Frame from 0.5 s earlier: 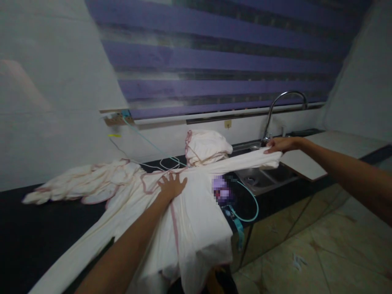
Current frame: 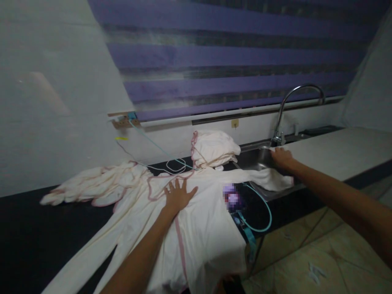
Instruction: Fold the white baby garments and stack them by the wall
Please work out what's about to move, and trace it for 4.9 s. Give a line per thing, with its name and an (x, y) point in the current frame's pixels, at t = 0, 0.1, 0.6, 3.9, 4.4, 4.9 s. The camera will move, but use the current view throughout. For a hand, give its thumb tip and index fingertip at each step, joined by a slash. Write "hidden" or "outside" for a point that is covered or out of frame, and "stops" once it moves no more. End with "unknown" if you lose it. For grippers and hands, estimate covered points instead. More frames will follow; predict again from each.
white long-sleeved baby shirt with pink trim: (187, 220) (189, 219) (185, 231) (182, 235) (181, 239) (185, 237)
left hand: (197, 188)/(184, 180) (197, 188)/(185, 180) (189, 190)/(187, 182) unknown
right hand: (271, 161)/(270, 154) (268, 162)/(265, 155) (190, 182)/(190, 181) (182, 198)/(182, 190) stops

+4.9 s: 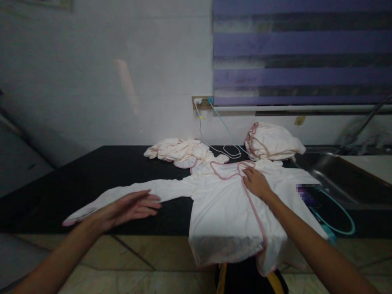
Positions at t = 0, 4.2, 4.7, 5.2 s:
right hand: (244, 178)/(242, 172) (242, 177)/(241, 169) (263, 160)/(250, 163) (262, 163)/(259, 161)

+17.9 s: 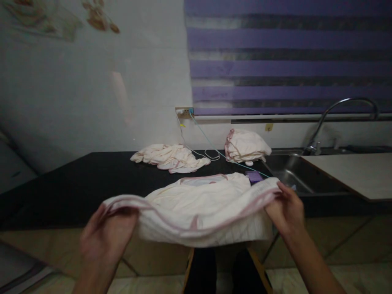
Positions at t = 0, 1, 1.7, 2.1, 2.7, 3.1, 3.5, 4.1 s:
white long-sleeved baby shirt with pink trim: (199, 208) (194, 205) (201, 211) (217, 205) (217, 210) stops
right hand: (275, 184)/(268, 186) (218, 185)/(219, 176) (209, 180)/(211, 172) (202, 188)/(197, 179) (202, 192)/(196, 182) (207, 187)/(206, 179) (208, 185)/(207, 177) (208, 185)/(211, 176)

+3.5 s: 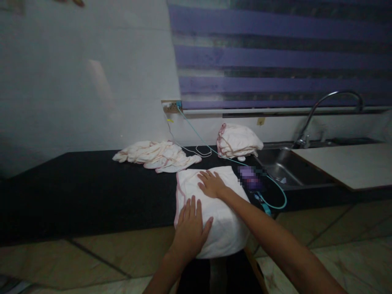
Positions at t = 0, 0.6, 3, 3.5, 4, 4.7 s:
white long-sleeved baby shirt with pink trim: (212, 211) (211, 210) hidden hidden (213, 228) (211, 208)
left hand: (208, 218)/(198, 202) (211, 229)/(200, 202) unknown

